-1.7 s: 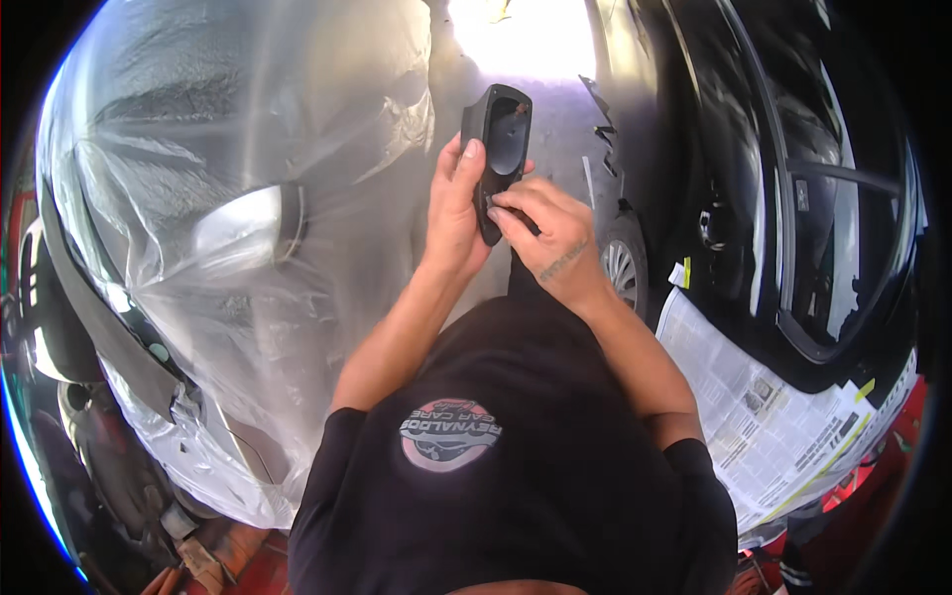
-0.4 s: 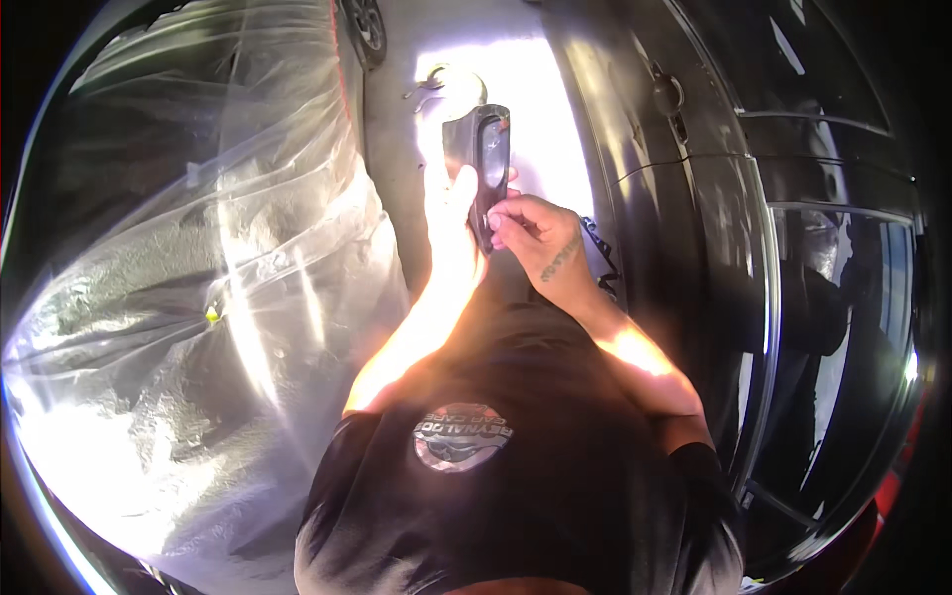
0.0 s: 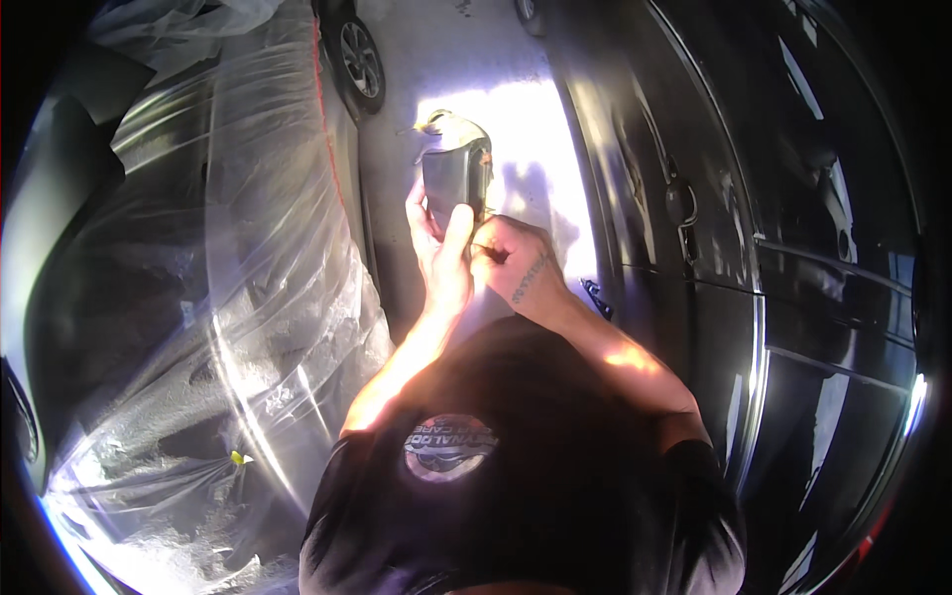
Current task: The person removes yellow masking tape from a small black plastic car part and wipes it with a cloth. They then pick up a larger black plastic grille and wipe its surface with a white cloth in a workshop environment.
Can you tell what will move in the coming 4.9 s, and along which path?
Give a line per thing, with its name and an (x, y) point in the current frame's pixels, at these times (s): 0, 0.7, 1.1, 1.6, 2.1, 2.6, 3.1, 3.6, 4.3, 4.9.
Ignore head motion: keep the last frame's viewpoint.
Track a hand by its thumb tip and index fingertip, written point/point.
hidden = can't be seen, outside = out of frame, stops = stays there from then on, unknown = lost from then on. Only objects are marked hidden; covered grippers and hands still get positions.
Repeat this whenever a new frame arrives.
small black shark-fin antenna cover: (457, 186) outside outside outside outside outside outside outside outside outside
left hand: (464, 205)/(429, 173) outside outside outside outside outside outside outside outside outside
right hand: (478, 253)/(484, 246) (524, 4)/outside outside outside outside outside outside outside outside outside

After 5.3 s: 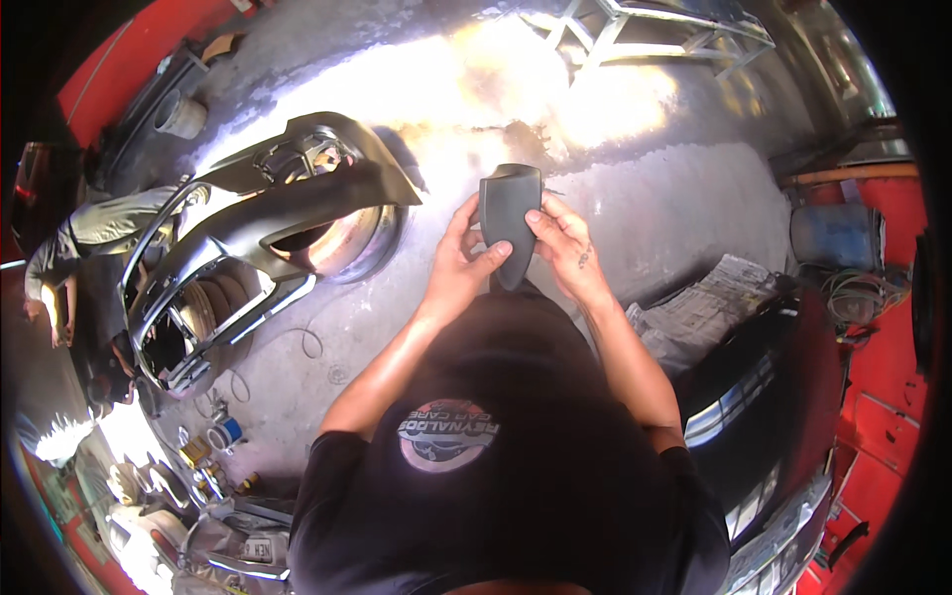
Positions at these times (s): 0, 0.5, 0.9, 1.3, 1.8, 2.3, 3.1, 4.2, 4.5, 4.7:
small black shark-fin antenna cover: (510, 220) (470, 43) outside outside outside outside (187, 12) (148, 43) (136, 52) (134, 55)
left hand: (510, 248)/(485, 195) (493, 86)/(448, 57) (429, 5)/outside outside (306, 24)/(305, 29) (221, 28)/(223, 30) (198, 53)/(199, 53) (153, 78)/(156, 79) (129, 86)/(131, 87) (122, 92)/(124, 92)
right hand: (529, 215)/(513, 197) (485, 57)/(472, 56) outside outside outside outside (188, 20)/(194, 20) (150, 52)/(155, 50) (140, 55)/(144, 55) (141, 54)/(143, 55)

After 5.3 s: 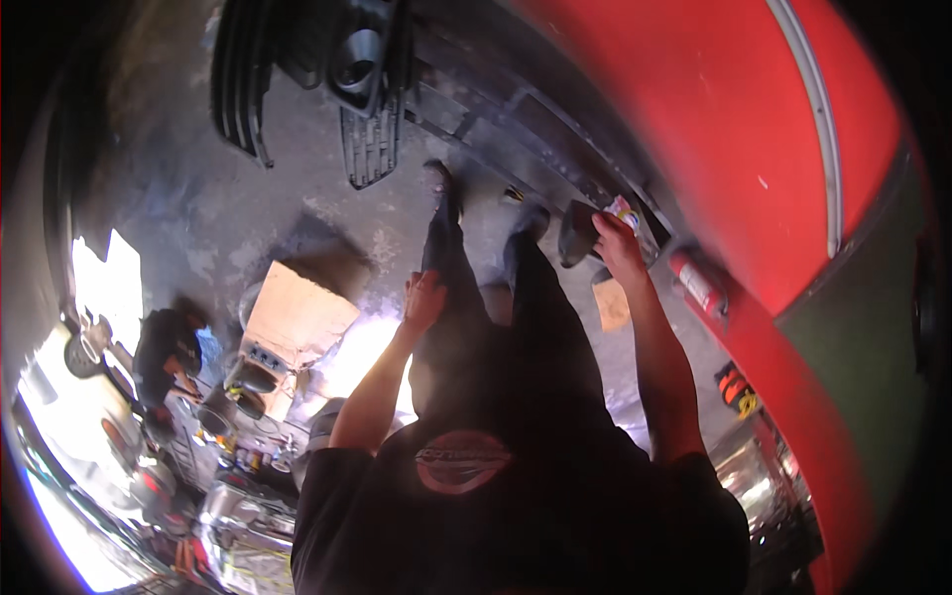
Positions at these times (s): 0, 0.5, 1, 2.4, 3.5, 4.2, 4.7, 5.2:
small black shark-fin antenna cover: (577, 234) (568, 201) stops
white cloth: (620, 216) (620, 216) (620, 216) (617, 236) (535, 113) (474, 322) (459, 487) (689, 409)
black fog light bezel: (361, 54) (361, 54) (361, 54) (361, 54) (407, 86) (526, 235) (582, 262) (546, 345)
roll of yellow masking tape: (629, 222) (629, 222) (628, 226) (653, 265) stops
left hand: (441, 286)/(437, 277) (441, 309)/(431, 285) (448, 312)/(439, 286) (443, 290)/(432, 268) (378, 143)/(342, 111) (478, 393)/(411, 313) (483, 450)/(425, 395) (500, 498)/(461, 460)
right hand: (598, 217)/(593, 217) (580, 193)/(574, 194) (610, 226)/(622, 222) (620, 248)/(627, 240) (572, 127)/(569, 100) (507, 314)/(544, 309) (499, 449)/(486, 492) (671, 398)/(669, 445)

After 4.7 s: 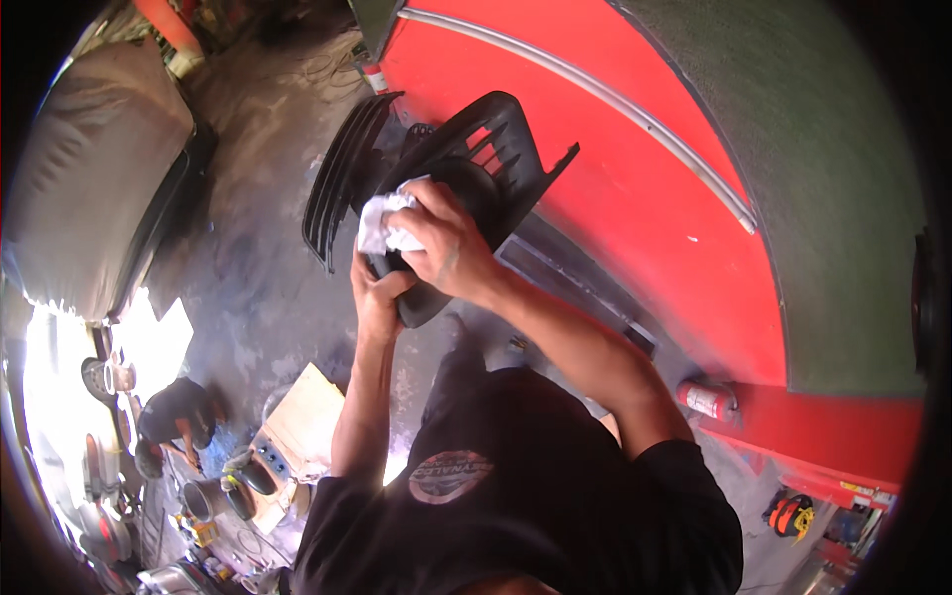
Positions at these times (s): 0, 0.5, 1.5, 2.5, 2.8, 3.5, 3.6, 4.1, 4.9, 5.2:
white cloth: (388, 222) (463, 152) (471, 223) (508, 221) (528, 160) (499, 199) (462, 211) (439, 227) (495, 126) (485, 253)
black fog light bezel: (464, 193) (445, 211) (460, 194) (439, 205) (420, 201) (376, 184) (388, 178) (434, 180) (472, 247) (476, 268)
left hand: (413, 279)/(389, 222) (414, 289)/(394, 212) (429, 273)/(401, 205) (391, 256)/(397, 229) (391, 248)/(387, 231) (349, 235)/(345, 221) (359, 234)/(352, 218) (407, 234)/(409, 226) (447, 287)/(439, 270) (445, 284)/(437, 272)
right hand: (414, 231)/(399, 211) (476, 176)/(455, 156) (469, 253)/(447, 239) (474, 215)/(482, 204) (525, 155)/(536, 121) (509, 223)/(496, 197) (485, 240)/(471, 227) (450, 229)/(444, 209) (514, 155)/(489, 132) (499, 262)/(475, 243)

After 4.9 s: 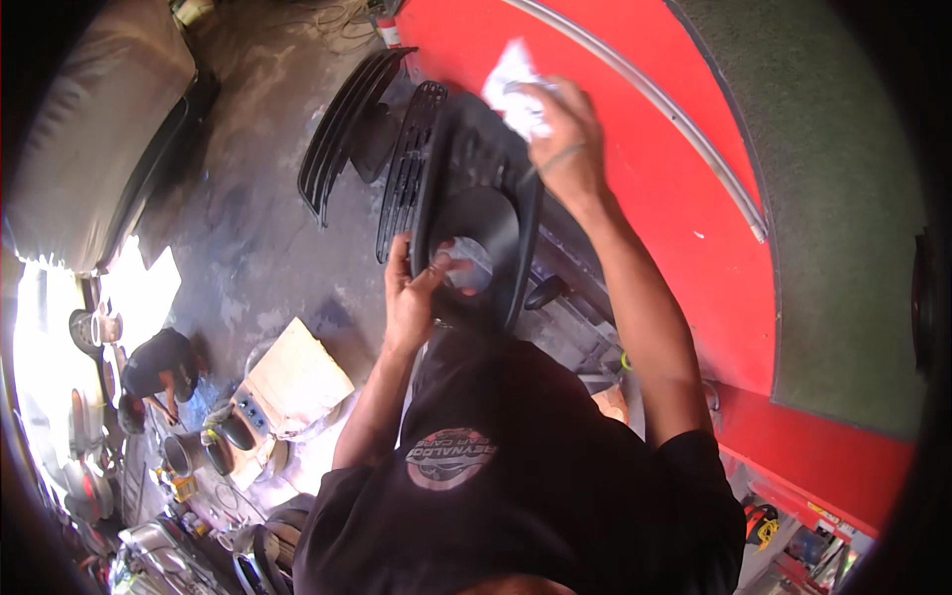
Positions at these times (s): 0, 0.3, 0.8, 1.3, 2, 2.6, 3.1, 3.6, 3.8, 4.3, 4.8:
white cloth: (518, 92) (490, 224) (501, 208) (519, 157) (472, 205) (469, 277) (481, 288) (458, 259) (475, 308) (463, 365) (479, 360)
black fog light bezel: (476, 216) (475, 237) (464, 224) (485, 239) (491, 268) (472, 243) (466, 206) (479, 209) (479, 213) (508, 248) (503, 244)
left hand: (446, 257)/(440, 237) (444, 254)/(437, 239) (430, 254)/(418, 239) (448, 259)/(443, 239) (446, 268)/(447, 251) (427, 246)/(424, 225) (426, 234)/(416, 204) (435, 222)/(433, 214) (453, 219)/(450, 208) (486, 253)/(483, 241) (451, 233)/(452, 226)
right hand: (534, 125)/(511, 98) (504, 235)/(481, 213) (508, 233)/(501, 213) (490, 191)/(489, 175) (478, 235)/(462, 220) (495, 294)/(475, 274) (490, 307)/(486, 281) (453, 282)/(452, 260) (480, 312)/(483, 302) (469, 369)/(469, 363) (491, 364)/(487, 357)

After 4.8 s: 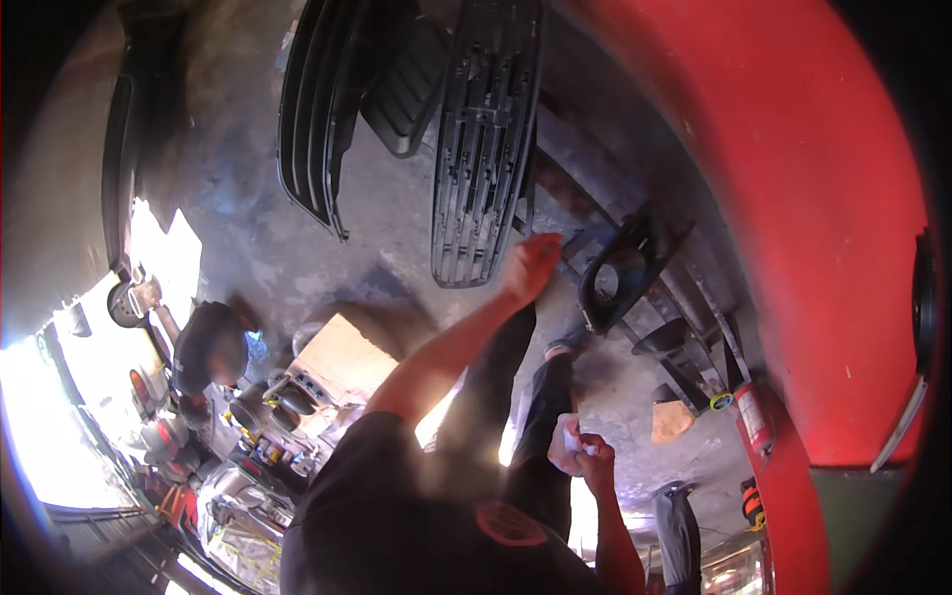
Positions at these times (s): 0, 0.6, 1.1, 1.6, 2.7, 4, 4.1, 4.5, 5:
white cloth: (567, 445) (577, 442) (574, 440) (589, 430) hidden hidden hidden outside outside
long black slatted grille: (486, 134) (490, 122) (498, 124) (468, 166) outside hidden outside stops
left hand: (552, 253)/(553, 236) (457, 154)/(441, 147) (471, 151)/(449, 139) (443, 197)/(426, 172) (462, 587)/(410, 576) outside outside outside outside
right hand: (579, 456)/(576, 441) (586, 452)/(585, 436) (587, 453)/(586, 436) (602, 443)/(601, 424) unknown

